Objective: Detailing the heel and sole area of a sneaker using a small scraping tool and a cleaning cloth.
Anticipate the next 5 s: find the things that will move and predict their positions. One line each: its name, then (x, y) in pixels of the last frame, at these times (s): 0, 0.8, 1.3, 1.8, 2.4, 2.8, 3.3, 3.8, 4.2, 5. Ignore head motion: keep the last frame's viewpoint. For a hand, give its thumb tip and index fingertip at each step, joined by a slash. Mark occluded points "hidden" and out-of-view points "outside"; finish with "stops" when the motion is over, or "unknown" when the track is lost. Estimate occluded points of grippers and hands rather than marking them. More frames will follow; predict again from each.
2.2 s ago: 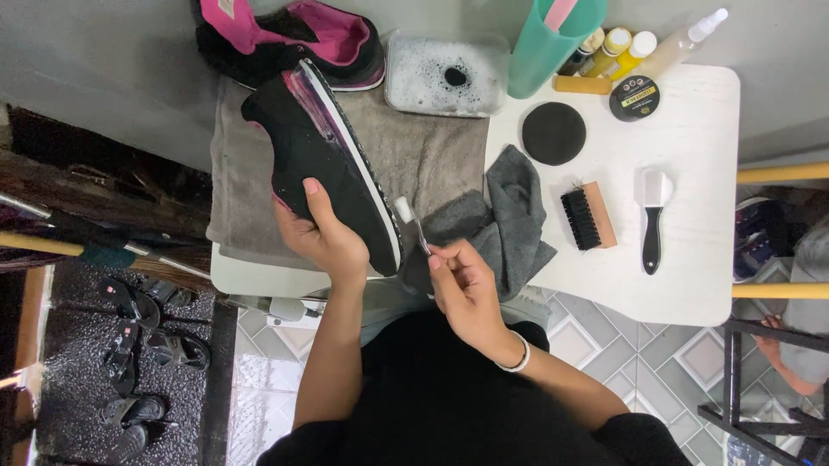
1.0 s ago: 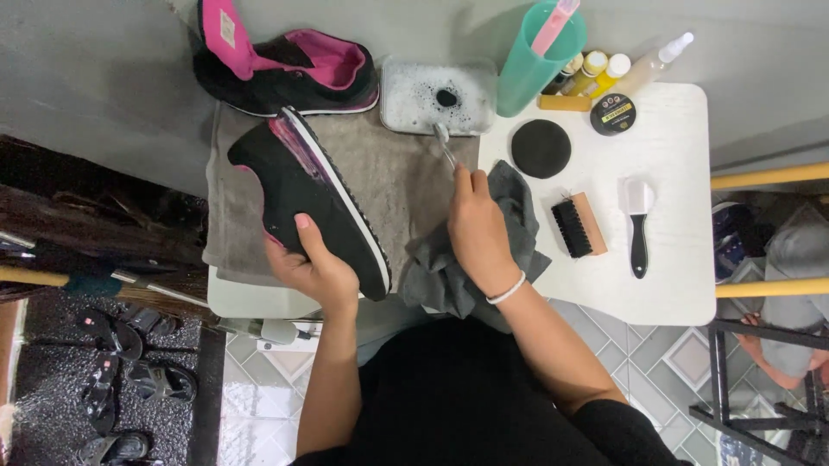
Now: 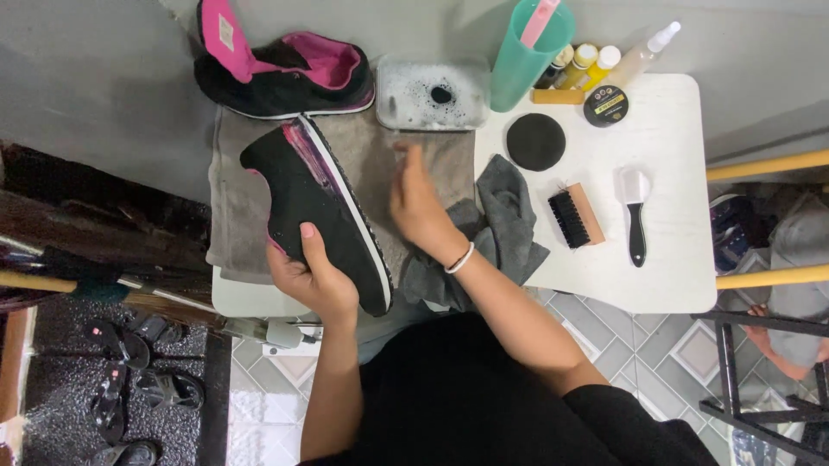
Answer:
black and pink sneaker: (317, 211) (374, 229) (419, 251) (435, 267) (449, 265) (453, 255) (440, 243) (433, 235) (437, 236) (433, 228)
gray cleaning cloth: (487, 241) (478, 248) (523, 243) (517, 254) (533, 263) (529, 254) (513, 264) (495, 269) stops
clear-handled toothbrush: (395, 149) (410, 151) (426, 152) stops
left hand: (295, 226)/(296, 216) (335, 205)/(340, 199) (390, 232)/(399, 215) (412, 244)/(420, 232) (432, 262)/(439, 255) (440, 249)/(445, 251) (416, 239)/(427, 233) (410, 237)/(416, 227) (415, 237)/(424, 223) (408, 233)/(417, 220)
right hand: (398, 183)/(395, 151) (506, 196)/(507, 193) (542, 193)/(546, 177) (513, 212)/(507, 196) (541, 212)/(519, 204) (528, 192)/(512, 181) (510, 216)/(491, 212) (493, 225)/(479, 222) (477, 230)/(467, 221) (469, 259)/(451, 249)

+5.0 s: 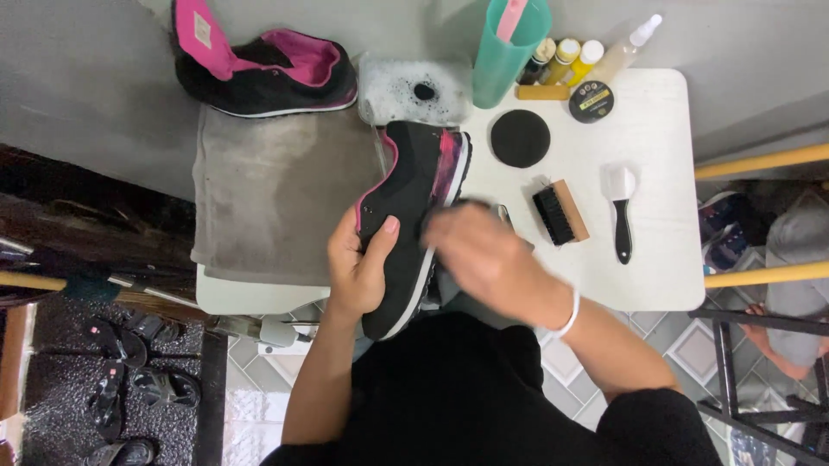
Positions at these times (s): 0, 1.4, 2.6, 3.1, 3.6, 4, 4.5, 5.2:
black and pink sneaker: (409, 223) (412, 219) (385, 199) (378, 187) (370, 176) (360, 170) (356, 167) (366, 167)
gray cleaning cloth: (460, 259) (459, 257) (466, 254) (468, 251) (471, 248) stops
left hand: (384, 227)/(393, 214) (376, 188)/(383, 169) (360, 171)/(353, 160) (344, 169)/(342, 150) (333, 163)/(339, 149) (316, 167)/(319, 147) (304, 168)/(312, 150) (324, 165)/(320, 143)
right hand: (433, 251)/(417, 241) (460, 223)/(452, 223) (417, 275)/(407, 266) (430, 265)/(422, 257) (431, 278)/(425, 271) (435, 271)/(423, 261) (428, 281)/(422, 270) (422, 268)/(417, 259)

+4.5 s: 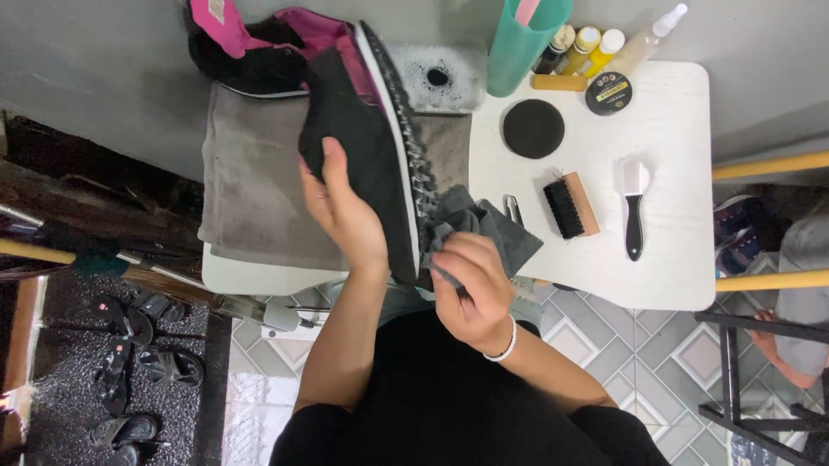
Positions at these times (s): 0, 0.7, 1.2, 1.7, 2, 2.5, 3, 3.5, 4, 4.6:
black and pink sneaker: (369, 148) (379, 149) (389, 154) (425, 180) (427, 188) (427, 192) (428, 202) (438, 204) (434, 205) (426, 197)
gray cleaning cloth: (479, 230) (484, 230) (487, 231) (482, 233) (476, 246) (478, 260) (454, 252) (457, 260) (475, 273) (463, 266)
left hand: (317, 146)/(326, 128) (337, 144)/(333, 123) (341, 146)/(335, 136) (403, 151)/(391, 135) (391, 148)/(403, 138) (392, 149)/(391, 145) (402, 163)/(398, 153) (406, 161)/(420, 154) (394, 151)/(413, 150) (392, 141)/(417, 142)
right hand: (436, 266)/(431, 255) (432, 252)/(427, 244) (433, 260)/(422, 253) (424, 256)/(416, 248) (441, 273)/(416, 258) (486, 249)/(491, 247) (431, 234)/(421, 230) (449, 265)/(425, 267) (481, 249)/(469, 254) (438, 255)/(441, 240)

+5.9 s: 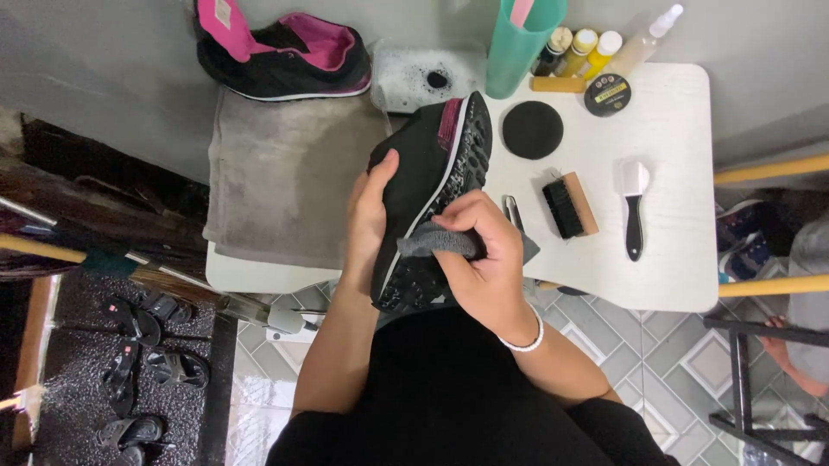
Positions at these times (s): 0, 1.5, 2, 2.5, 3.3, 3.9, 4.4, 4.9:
black and pink sneaker: (427, 194) (416, 194) (426, 202) (422, 199) (413, 186) (405, 185) (404, 179) (414, 184)
gray cleaning cloth: (451, 245) (450, 244) (454, 248) (457, 242) (476, 250) (469, 236) (472, 234) (477, 240)
left hand: (412, 145)/(395, 151) (375, 152)/(388, 146) (386, 150)/(413, 148) (403, 151)/(403, 153) (398, 164)/(403, 149) (394, 165)/(391, 149) (395, 153)/(385, 164) (388, 170)/(395, 153)
right hand: (431, 222)/(442, 234) (424, 230)/(437, 233) (426, 231)/(441, 243) (441, 220)/(452, 238) (468, 215)/(464, 213) (449, 226)/(437, 220) (443, 228)/(445, 226) (444, 240)/(445, 235)

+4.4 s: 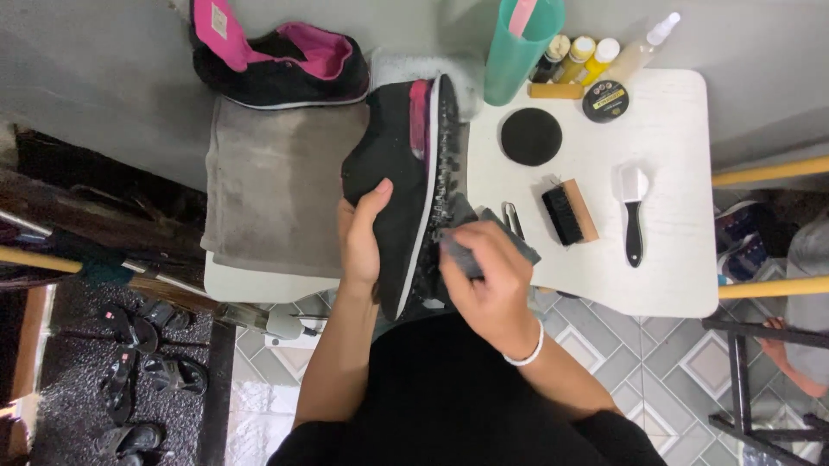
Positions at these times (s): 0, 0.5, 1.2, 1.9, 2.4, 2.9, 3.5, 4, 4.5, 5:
gray cleaning cloth: (473, 246) (478, 252) (476, 255) (485, 242) (473, 228) (467, 235) (462, 226) (469, 229) (461, 236) (476, 237)
left hand: (394, 166)/(385, 175) (387, 182)/(394, 163) (370, 195)/(378, 170) (398, 185)/(399, 166) (366, 176)/(391, 155) (375, 176)/(400, 162) (376, 192)/(382, 165) (369, 194)/(383, 171) (371, 207)/(383, 190) (374, 200)/(387, 179)
right hand: (444, 240)/(445, 238) (445, 252)/(446, 247) (457, 240)/(448, 230) (458, 240)/(454, 234) (459, 224)/(457, 212) (445, 217)/(445, 210) (433, 220)/(426, 218) (469, 195)/(462, 194) (440, 217)/(438, 212) (466, 206)/(457, 201)

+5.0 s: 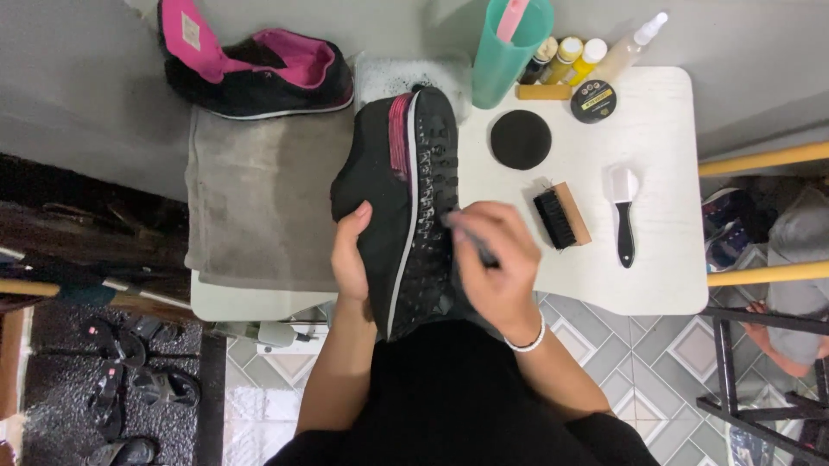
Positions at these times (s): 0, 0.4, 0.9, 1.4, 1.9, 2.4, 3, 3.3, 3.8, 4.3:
black and pink sneaker: (398, 207) (399, 208) (393, 209) (400, 216) (403, 215) (398, 213) (391, 210) (391, 216) (391, 224) (419, 220)
left hand: (364, 214)/(377, 190) (364, 215)/(375, 195) (358, 199)/(376, 186) (365, 214)/(383, 204) (380, 203)/(393, 182) (371, 200)/(379, 171) (360, 198)/(365, 175) (372, 207)/(381, 189) (358, 221)/(363, 193) (404, 211)/(415, 198)
right hand: (460, 222)/(451, 218) (453, 239)/(446, 234) (452, 225)/(443, 223) (439, 236)/(429, 234) (441, 230)/(436, 231) (436, 255)/(430, 257) (433, 256)/(425, 261) (512, 222)/(511, 220) (447, 241)/(440, 236) (474, 238)/(472, 239)

